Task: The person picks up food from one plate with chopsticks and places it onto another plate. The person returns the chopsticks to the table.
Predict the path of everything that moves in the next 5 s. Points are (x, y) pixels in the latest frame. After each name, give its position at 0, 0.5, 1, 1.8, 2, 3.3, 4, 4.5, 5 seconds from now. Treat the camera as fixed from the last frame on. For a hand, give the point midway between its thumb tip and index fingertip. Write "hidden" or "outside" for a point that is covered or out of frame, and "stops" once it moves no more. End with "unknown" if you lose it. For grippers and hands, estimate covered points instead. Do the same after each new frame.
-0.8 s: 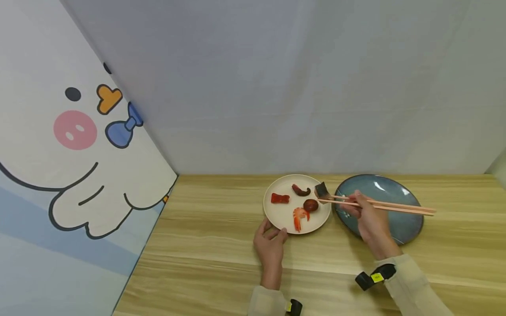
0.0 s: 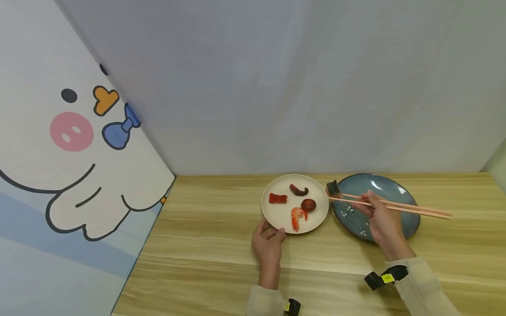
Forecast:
pair of pink chopsticks: (390, 206) (404, 208) (422, 210) (439, 214) (442, 214) (439, 207) (444, 212) (449, 215) (450, 218)
white fish piece with dark skin: (333, 188) (344, 187) (360, 187) (377, 189) (381, 189) (386, 194) (382, 198) stops
right hand: (355, 190) (367, 191) (385, 192) (400, 194) (404, 193) (400, 191) (398, 194) (404, 196) (406, 196)

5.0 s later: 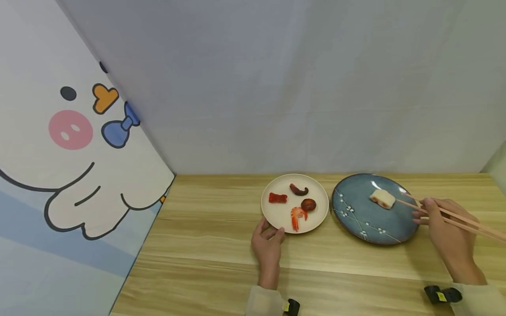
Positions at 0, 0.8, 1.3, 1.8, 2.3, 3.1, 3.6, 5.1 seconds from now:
pair of pink chopsticks: (453, 219) (446, 220) (435, 227) (414, 229) (398, 230) (384, 232) (381, 232) (358, 227)
right hand: (407, 196) (397, 197) (380, 201) (363, 205) (351, 208) (340, 211) (337, 211) (322, 209)

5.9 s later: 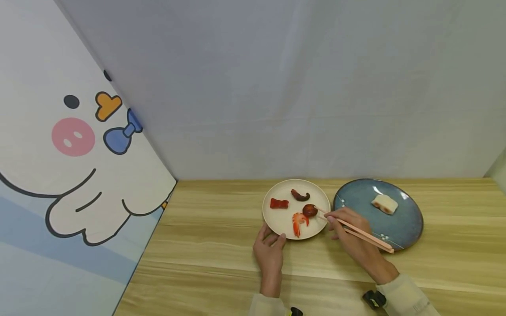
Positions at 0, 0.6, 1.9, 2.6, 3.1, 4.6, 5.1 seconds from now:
pair of pink chopsticks: (355, 230) (352, 229) (341, 226) (335, 224) (336, 219) (356, 209) (366, 212)
right hand: (318, 213) (316, 212) (309, 212) (306, 211) (305, 205) (322, 196) (330, 196)

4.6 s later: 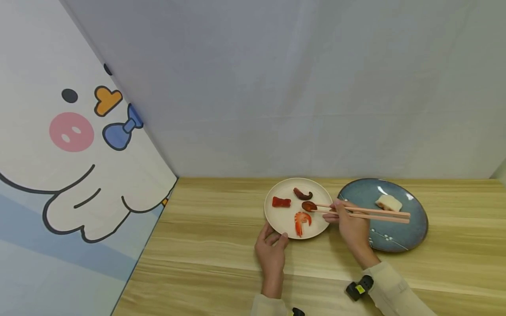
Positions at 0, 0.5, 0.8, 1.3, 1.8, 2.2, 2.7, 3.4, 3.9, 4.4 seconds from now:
pair of pink chopsticks: (361, 212) (372, 215) (377, 217) (382, 218) (386, 220) (394, 220) (402, 222) (419, 223) (430, 225) (442, 229)
round brown mushroom: (309, 206) (315, 206) (317, 208) (321, 209) (324, 209) (330, 208) (336, 209) (350, 207) (360, 206) (369, 208)
right hand: (326, 198) (334, 198) (337, 200) (342, 201) (346, 202) (353, 202) (361, 201) (374, 202) (384, 201) (393, 203)

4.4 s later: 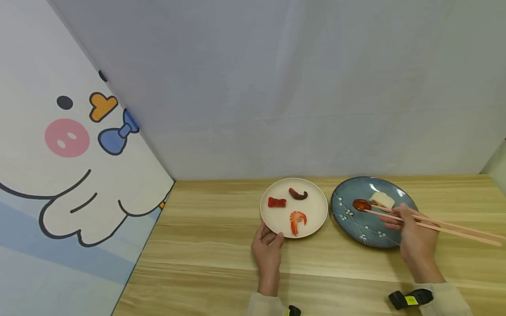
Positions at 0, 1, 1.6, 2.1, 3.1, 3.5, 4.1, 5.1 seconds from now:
pair of pink chopsticks: (434, 225) (454, 233) (461, 234) (463, 233) (463, 231) (465, 238) (466, 243) (468, 242)
round brown mushroom: (362, 205) (385, 210) (396, 212) (401, 212) (401, 215) (397, 217) (391, 221) (391, 221)
right hand: (386, 200) (412, 206) (422, 209) (426, 208) (416, 210) (408, 216) (407, 220) (415, 217)

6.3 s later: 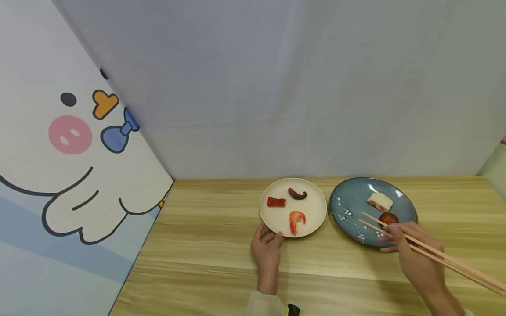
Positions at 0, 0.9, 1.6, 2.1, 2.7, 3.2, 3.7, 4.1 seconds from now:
pair of pink chopsticks: (435, 255) (400, 248) (382, 246) (373, 244) (366, 244) (359, 244) (353, 243) (350, 243)
right hand: (376, 222) (349, 222) (334, 223) (329, 222) (322, 223) (317, 223) (312, 223) (309, 224)

